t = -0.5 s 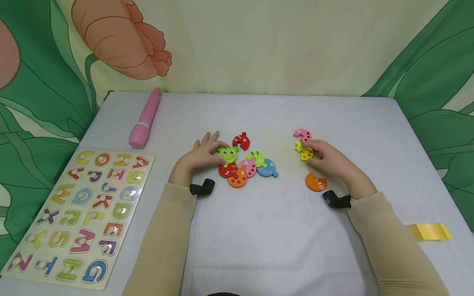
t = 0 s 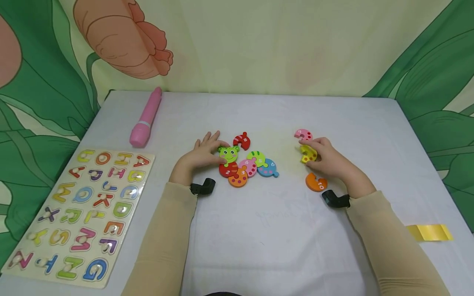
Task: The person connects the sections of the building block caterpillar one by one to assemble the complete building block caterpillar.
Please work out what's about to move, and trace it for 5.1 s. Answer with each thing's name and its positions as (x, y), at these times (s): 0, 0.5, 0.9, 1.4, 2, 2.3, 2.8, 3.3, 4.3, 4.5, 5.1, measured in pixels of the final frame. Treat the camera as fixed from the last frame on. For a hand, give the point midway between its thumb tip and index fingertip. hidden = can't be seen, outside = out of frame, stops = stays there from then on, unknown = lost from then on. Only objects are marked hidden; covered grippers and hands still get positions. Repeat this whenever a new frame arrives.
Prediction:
yellow dotted caterpillar block: (308, 154) (309, 156) (298, 164) (282, 174) (278, 175) stops
right hand: (307, 153) (305, 156) (295, 163) (281, 174) (278, 176) (279, 176) (285, 167) (259, 145) (243, 142) stops

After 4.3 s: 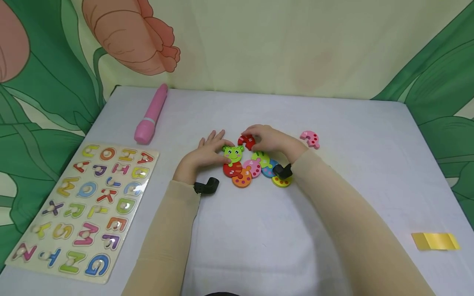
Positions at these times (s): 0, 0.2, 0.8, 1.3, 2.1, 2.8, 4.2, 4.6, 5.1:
red striped caterpillar block: (247, 141) (247, 142) (251, 143) (269, 148) (294, 163) (292, 167) stops
right hand: (248, 142) (247, 143) (249, 144) (267, 150) (295, 165) (294, 168) (321, 157) (315, 138) (312, 139)

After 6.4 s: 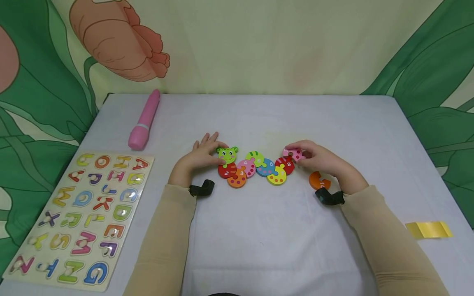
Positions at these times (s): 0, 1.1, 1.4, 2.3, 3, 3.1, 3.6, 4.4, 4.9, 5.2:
orange caterpillar tail block numbered 10: (319, 181) (319, 181) (319, 181) (319, 181) (319, 181) (318, 178) (319, 178) (326, 171) (319, 170) (313, 173)
right hand: (296, 156) (295, 158) (295, 158) (318, 172) (317, 180) (318, 177) (318, 178) (326, 171) (323, 167) (317, 168)

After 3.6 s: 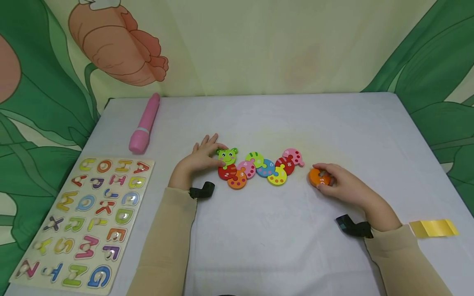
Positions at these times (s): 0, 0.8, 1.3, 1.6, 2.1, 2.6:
orange caterpillar tail block numbered 10: (320, 178) (326, 171) (320, 170) (313, 172) (305, 167) (304, 165)
right hand: (318, 178) (326, 170) (323, 167) (318, 167) (310, 166) (312, 164)

